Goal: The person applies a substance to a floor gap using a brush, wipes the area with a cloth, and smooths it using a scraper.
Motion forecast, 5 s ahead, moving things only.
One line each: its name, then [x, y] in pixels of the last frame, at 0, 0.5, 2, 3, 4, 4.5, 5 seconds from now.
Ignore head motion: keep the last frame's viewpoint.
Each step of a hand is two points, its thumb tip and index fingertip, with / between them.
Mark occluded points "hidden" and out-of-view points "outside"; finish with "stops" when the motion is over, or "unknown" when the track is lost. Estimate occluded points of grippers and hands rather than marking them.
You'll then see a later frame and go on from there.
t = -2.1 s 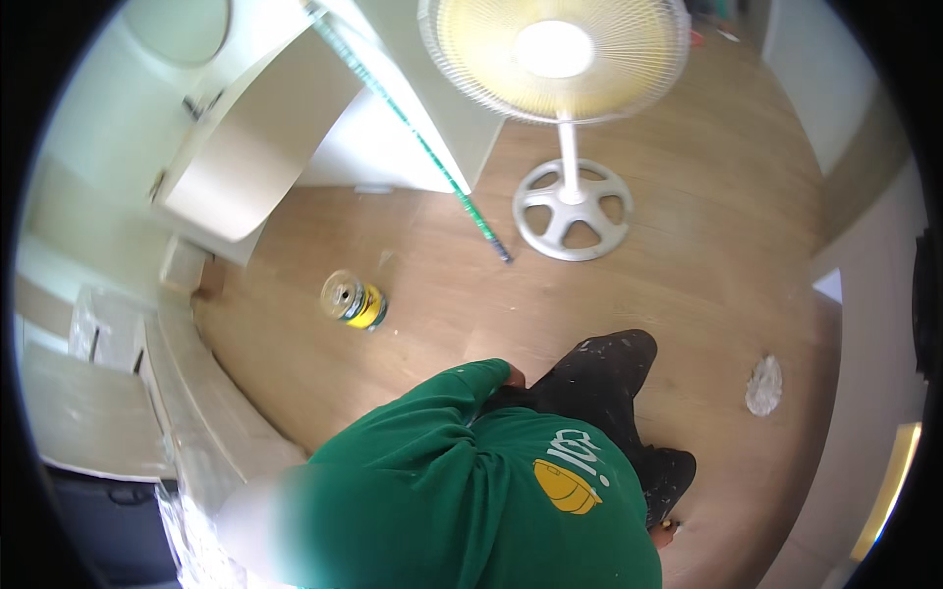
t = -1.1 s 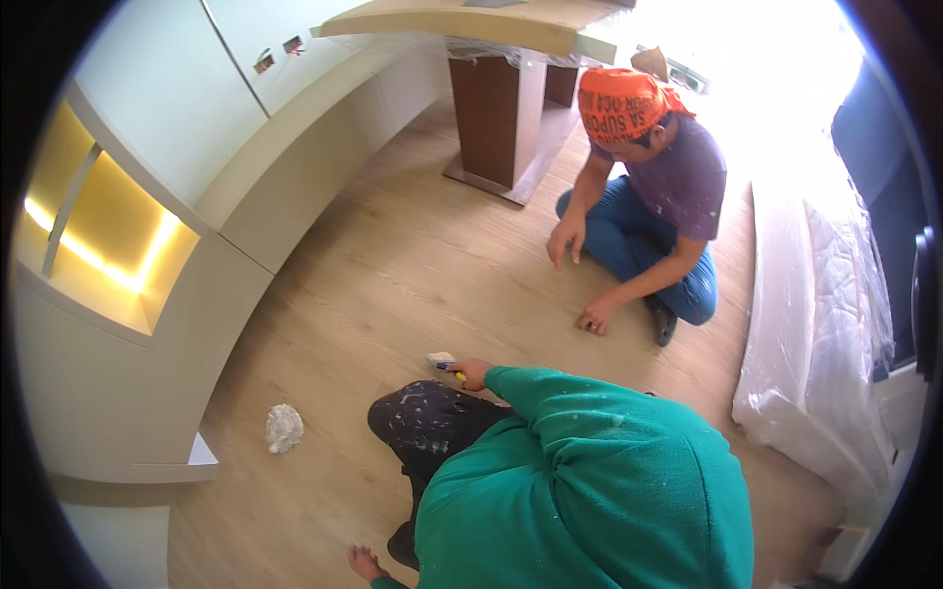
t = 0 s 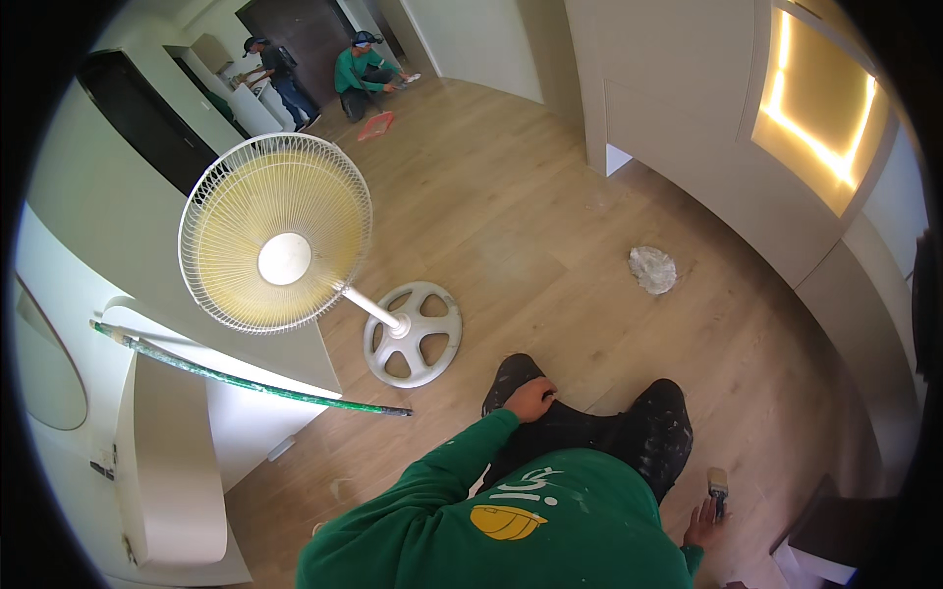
paintbrush with blue and yellow handle: [718, 493] [722, 441] [702, 456] [742, 456] hidden hidden hidden
left hand: [551, 398]/[554, 390] [553, 392]/[555, 384] [536, 391]/[535, 384] [721, 269]/[714, 280] [513, 407]/[498, 390] [782, 522]/[778, 523] unknown
right hand: [732, 514]/[726, 501] [734, 451]/[736, 445] [701, 455]/[702, 453] [701, 484]/[717, 471] unknown

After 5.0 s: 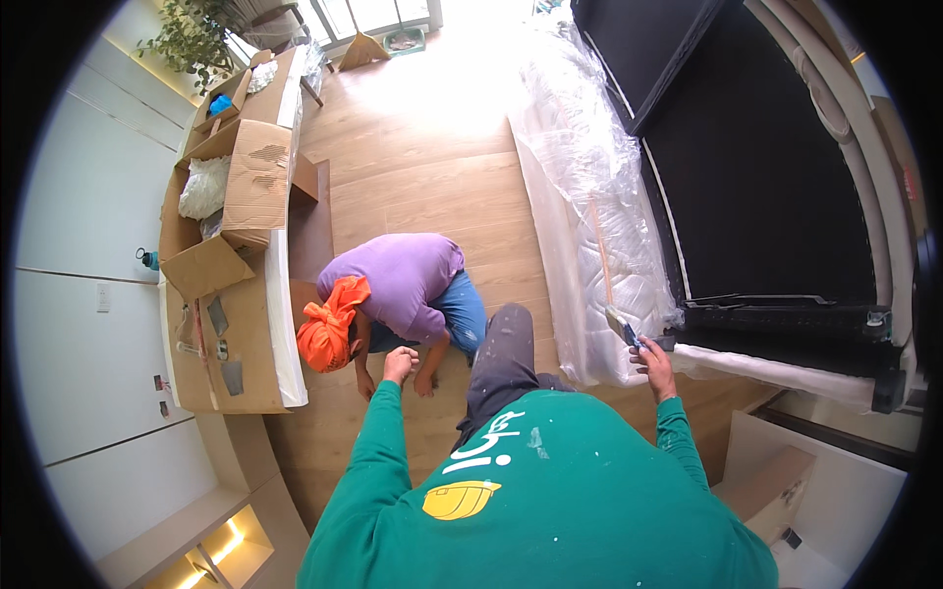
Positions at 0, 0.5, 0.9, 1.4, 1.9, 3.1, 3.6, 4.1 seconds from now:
paintbrush with blue and yellow handle: [626, 331] [574, 230] [559, 124] [513, 48] [479, 9] outside outside [390, 6]
green long-handled dustpan: [405, 41] [405, 41] [405, 41] [405, 41] [405, 41] [402, 40] [408, 54] [423, 101]
left hand: [407, 358]/[416, 353] [407, 322]/[414, 321] [360, 192]/[366, 188] [360, 171]/[364, 170] [364, 107]/[369, 105] outside outside [426, 2]/[422, 4]
right hand: [641, 349]/[638, 337] [591, 243]/[587, 237] [564, 133]/[566, 131] [515, 44]/[518, 51] [479, 6]/[482, 11] outside outside [395, 3]/[394, 5]

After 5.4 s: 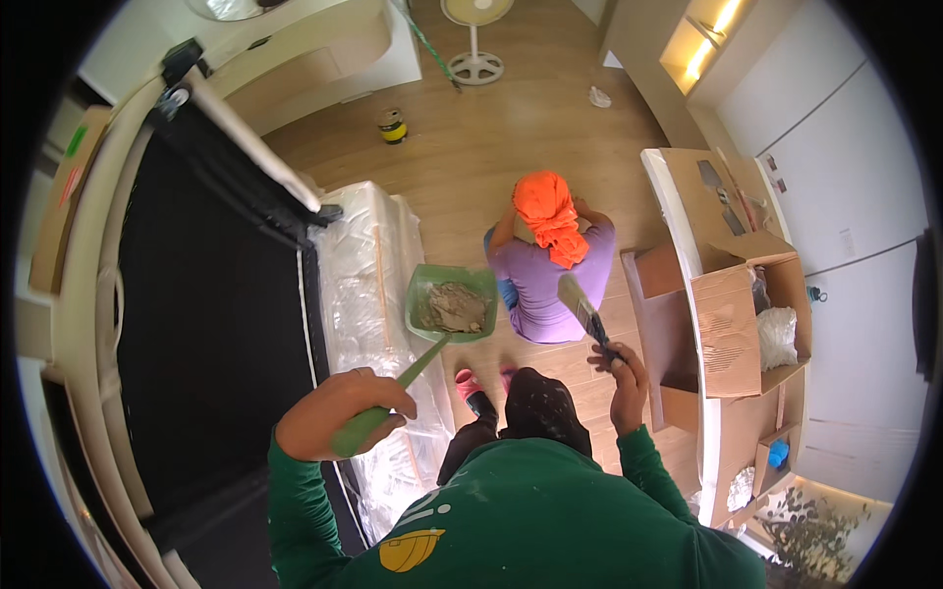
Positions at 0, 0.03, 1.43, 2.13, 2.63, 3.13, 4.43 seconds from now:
paintbrush with blue and yellow handle: [589, 320] [592, 305] [589, 134] [621, 75] [621, 68] [601, 55] [586, 58]
green long-handled dustpan: [451, 305] [449, 284] [482, 21] [541, 4] outside outside [581, 22]
left hand: [403, 425]/[411, 416] [396, 405]/[404, 395] [434, 12]/[440, 9] outside outside outside outside
right hand: [617, 363]/[608, 344] [618, 348]/[609, 328] [590, 140]/[599, 145] [620, 76]/[624, 82] [620, 64]/[624, 73] [602, 54]/[606, 59] [584, 57]/[588, 61]

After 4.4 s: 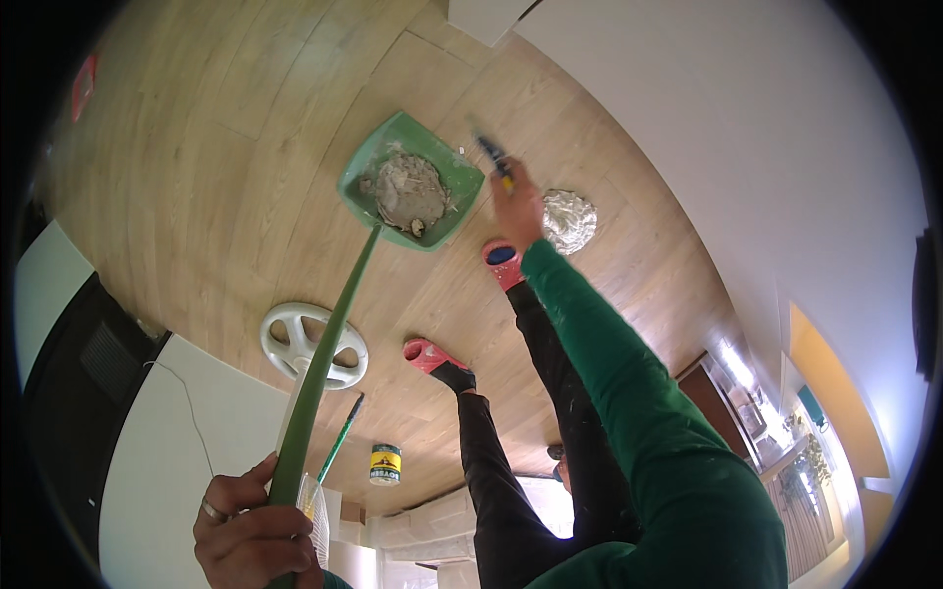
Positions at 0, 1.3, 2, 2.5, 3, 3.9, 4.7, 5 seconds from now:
paintbrush with blue and yellow handle: [494, 155] [446, 171] [499, 163] [516, 250] [612, 447] [634, 399] [599, 366] [571, 407]
green long-handled dustpan: [407, 184] [439, 177] [452, 143] [479, 286] [534, 389] [667, 446] [652, 403] [657, 422]
left hand: [317, 541]/[300, 557] [332, 536]/[320, 559] [363, 468]/[357, 469] [320, 497]/[318, 490] [328, 532]/[320, 517] [612, 518]/[616, 512] [645, 523]/[646, 516] [651, 532]/[654, 526]
right hand: [492, 171]/[503, 157] [457, 184]/[467, 169] [492, 186]/[507, 173] [518, 278]/[531, 264] [601, 460]/[611, 453] [627, 409]/[629, 401] [594, 384]/[591, 372] [568, 414]/[566, 408]

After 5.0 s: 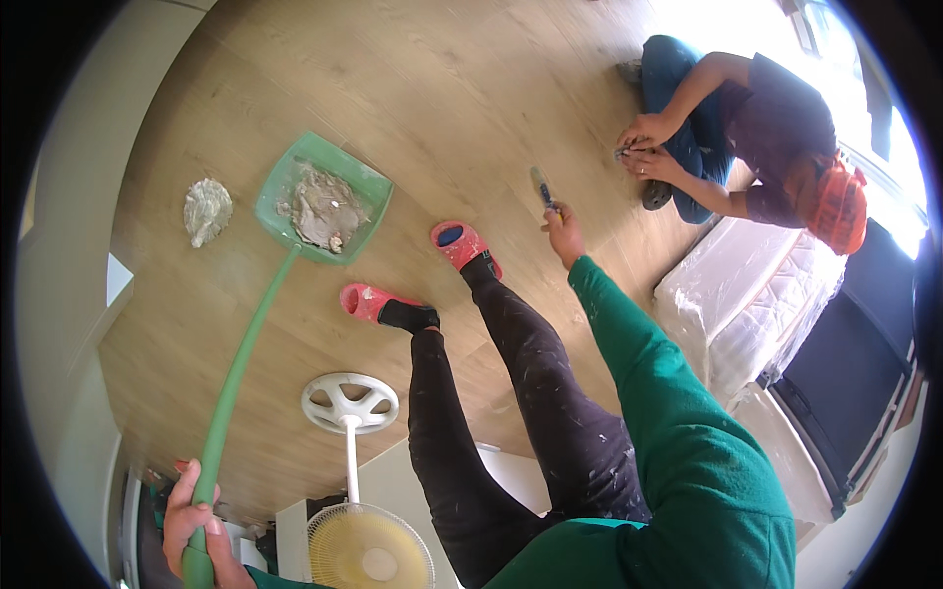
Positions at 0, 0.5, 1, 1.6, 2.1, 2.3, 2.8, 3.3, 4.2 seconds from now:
paintbrush with blue and yellow handle: [545, 194] [523, 133] [548, 167] [469, 161] [471, 188] [454, 192] [439, 185] [447, 171] [655, 447]
green long-handled dustpan: [323, 202] [521, 148] [560, 145] [540, 146] [505, 174] [470, 182] [476, 173] [491, 175] [704, 502]
left hand: [210, 518]/[201, 505] [363, 444]/[352, 421] [488, 378]/[490, 365] [457, 418]/[464, 400] [416, 443]/[426, 437] [388, 458]/[394, 453] [379, 451]/[376, 444] [366, 405]/[365, 388] [657, 579]/[651, 567]
right hand: [546, 207]/[549, 200] [509, 150]/[521, 143] [525, 177]/[536, 177] [466, 175]/[478, 169] [460, 200]/[473, 198] [464, 203]/[470, 199] [436, 196]/[446, 192] [448, 188]/[455, 183] [647, 467]/[646, 454]

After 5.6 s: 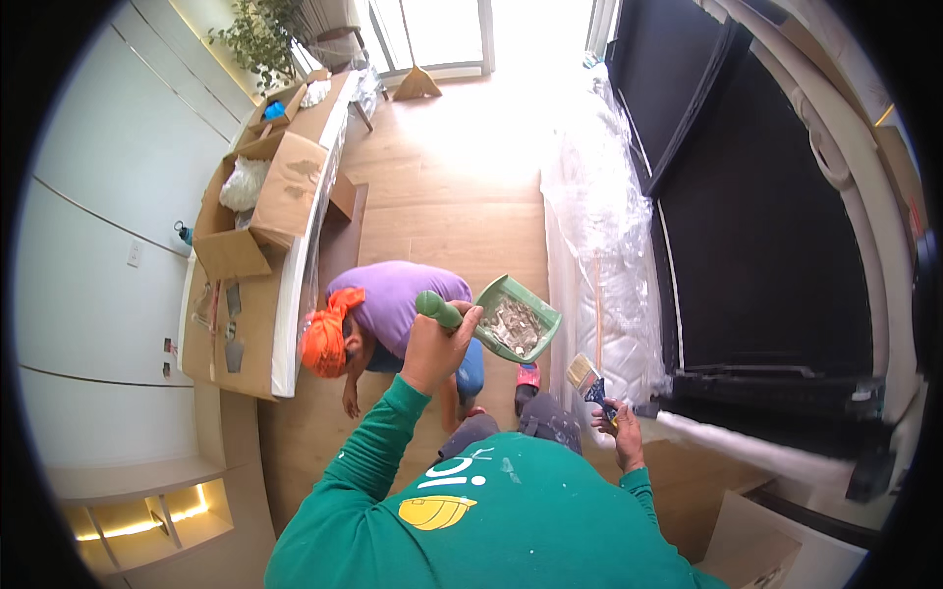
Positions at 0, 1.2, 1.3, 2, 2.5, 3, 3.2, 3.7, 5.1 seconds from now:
paintbrush with blue and yellow handle: [592, 387] [563, 117] [553, 97] [556, 40] [558, 30] [523, 20] [506, 26] hidden [454, 306]
green long-handled dustpan: [513, 320] [461, 125] [461, 116] [467, 75] [472, 73] [460, 73] [460, 77] [460, 77] hidden
left hand: [480, 314]/[476, 316] [414, 48]/[416, 47] [414, 41]/[415, 40] [440, 9]/[444, 8] [451, 18]/[454, 16] [463, 17]/[453, 16] [484, 36]/[480, 38] [516, 82]/[515, 85] [586, 327]/[586, 350]
right hand: [625, 407]/[607, 403] [577, 115]/[573, 120] [568, 95]/[565, 100] [562, 35]/[563, 40] [558, 26]/[561, 32] [523, 14]/[527, 20] [501, 22]/[506, 27] [472, 58]/[472, 60] [445, 286]/[447, 290]

